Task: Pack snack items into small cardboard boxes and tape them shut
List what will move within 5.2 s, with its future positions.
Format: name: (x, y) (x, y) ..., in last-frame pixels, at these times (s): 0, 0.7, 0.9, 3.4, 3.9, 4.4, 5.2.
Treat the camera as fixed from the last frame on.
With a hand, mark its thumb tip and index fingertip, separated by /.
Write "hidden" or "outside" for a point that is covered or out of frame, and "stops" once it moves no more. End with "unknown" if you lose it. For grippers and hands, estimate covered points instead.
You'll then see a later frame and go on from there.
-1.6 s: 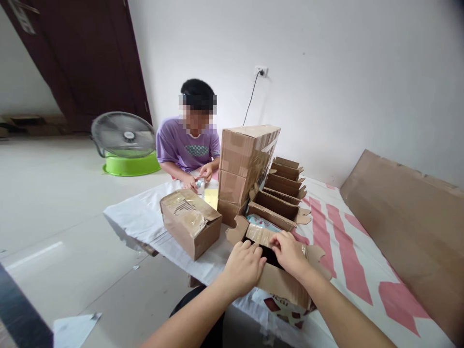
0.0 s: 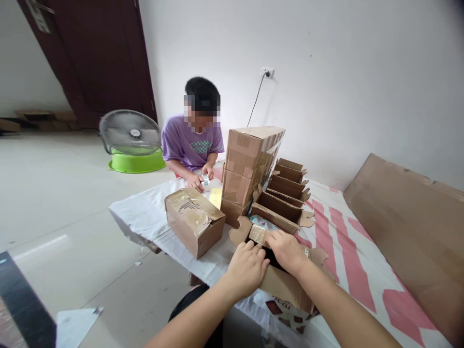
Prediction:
open cardboard box with Super Meal packet: (279, 276) (279, 276) (279, 277) (274, 269) (279, 252) (279, 235) (278, 228)
left hand: (267, 259)/(264, 261) (268, 260)/(265, 259) (268, 259)/(265, 259) (243, 275)/(243, 257) unknown
right hand: (271, 242)/(268, 245) (275, 244)/(268, 239) (274, 244)/(270, 249) (287, 309)/(289, 293) (289, 285)/(292, 270) (285, 261)/(292, 252) (287, 252)/(296, 250)

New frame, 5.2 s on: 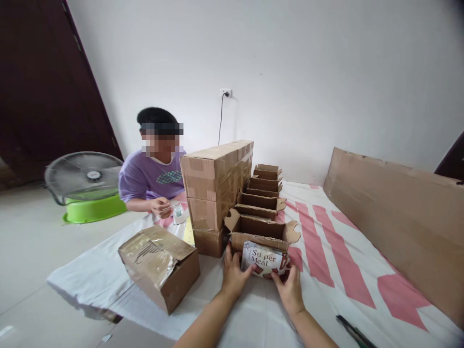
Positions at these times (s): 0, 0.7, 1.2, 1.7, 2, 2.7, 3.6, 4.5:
open cardboard box with Super Meal packet: (260, 246) (263, 236) (259, 234) stops
taped cardboard box with purple contents: (160, 267) (160, 267) (160, 267) (160, 267) (160, 267) (207, 285) (281, 311) (283, 310)
green utility knife: (355, 333) (355, 333) (355, 333) (355, 333) (355, 333) (355, 333) (355, 333) (365, 324)
left hand: (251, 264)/(243, 255) (249, 247)/(245, 244) (241, 246)/(237, 240) (243, 261)/(236, 247) (180, 300)/(182, 288) (181, 276)/(173, 282) (250, 302)/(243, 286) (243, 289)/(245, 287)
right hand: (274, 270)/(284, 264) (274, 252)/(280, 247) (264, 252)/(272, 247) (270, 264)/(276, 259) (270, 265)/(273, 263) (277, 339)/(273, 332) outside/(319, 332) (367, 329)/(362, 308)

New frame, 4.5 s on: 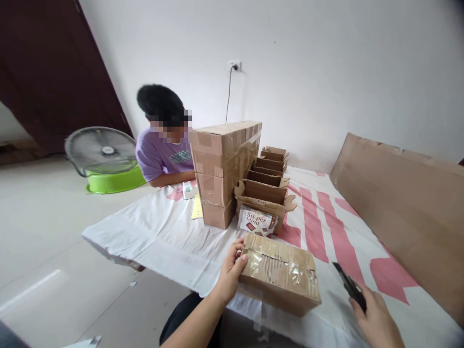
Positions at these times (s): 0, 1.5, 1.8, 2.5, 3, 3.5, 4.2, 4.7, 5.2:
taped cardboard box with purple contents: (279, 273) (276, 275) (277, 274) (277, 273) (277, 272) (277, 271) (278, 273) (268, 285) (281, 287)
green utility knife: (351, 287) (273, 254) (274, 254) (287, 256) (322, 265) (346, 287) (340, 309) stops
left hand: (245, 253)/(246, 253) (245, 254)/(247, 254) (244, 255)/(247, 254) (244, 254)/(248, 249) (244, 254)/(248, 244) (243, 254)/(246, 243) (244, 273)/(240, 254) (242, 338)/(244, 315) (236, 273)/(243, 270)
right hand: (352, 295)/(350, 279) (290, 253)/(271, 247) (294, 256)/(273, 250) (303, 256)/(287, 250) (335, 268)/(310, 261) (354, 294)/(340, 275) (339, 292)/(330, 280) unknown

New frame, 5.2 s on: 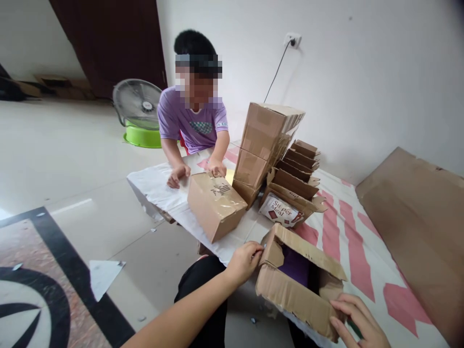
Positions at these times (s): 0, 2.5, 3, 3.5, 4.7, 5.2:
sealed cardboard box with printed text: (217, 205) hidden (255, 228) (248, 219) stops
right hand: (334, 318)/(333, 305) (364, 338)/(358, 328) (356, 308)/(345, 297) (358, 327)/(351, 315) (311, 264)/(313, 258) (311, 262)/(309, 261)

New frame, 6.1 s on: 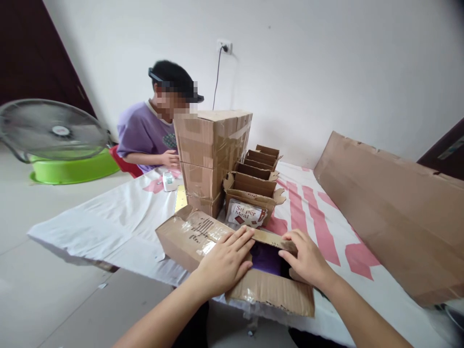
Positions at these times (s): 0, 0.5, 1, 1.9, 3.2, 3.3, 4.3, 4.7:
left hand: (254, 263)/(257, 242) (253, 263)/(253, 252) stops
right hand: (283, 249)/(283, 243) (293, 257)/(290, 255) (277, 251)/(271, 242) (265, 245)/(261, 241) (265, 250)/(262, 248) (264, 249)/(261, 243) (264, 238)/(260, 242) (266, 250)/(262, 251)

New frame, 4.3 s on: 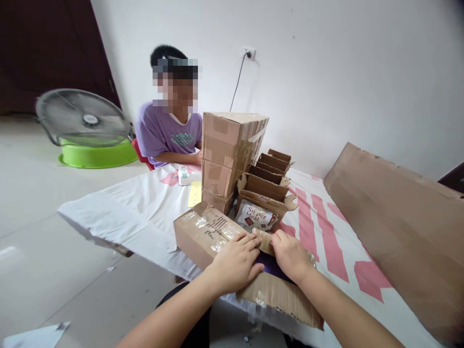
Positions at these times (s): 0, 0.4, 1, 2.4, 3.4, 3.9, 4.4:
left hand: (265, 266)/(263, 254) (264, 267)/(263, 254) (265, 266)/(263, 254) (265, 268)/(266, 248) (265, 270)/(265, 254) (253, 310)/(267, 277) (260, 248)/(265, 235)
right hand: (275, 242)/(271, 246) (277, 255)/(273, 256) (289, 249)/(283, 237) (270, 251)/(266, 249) (292, 281)/(293, 286) outside (303, 271)/(302, 276)

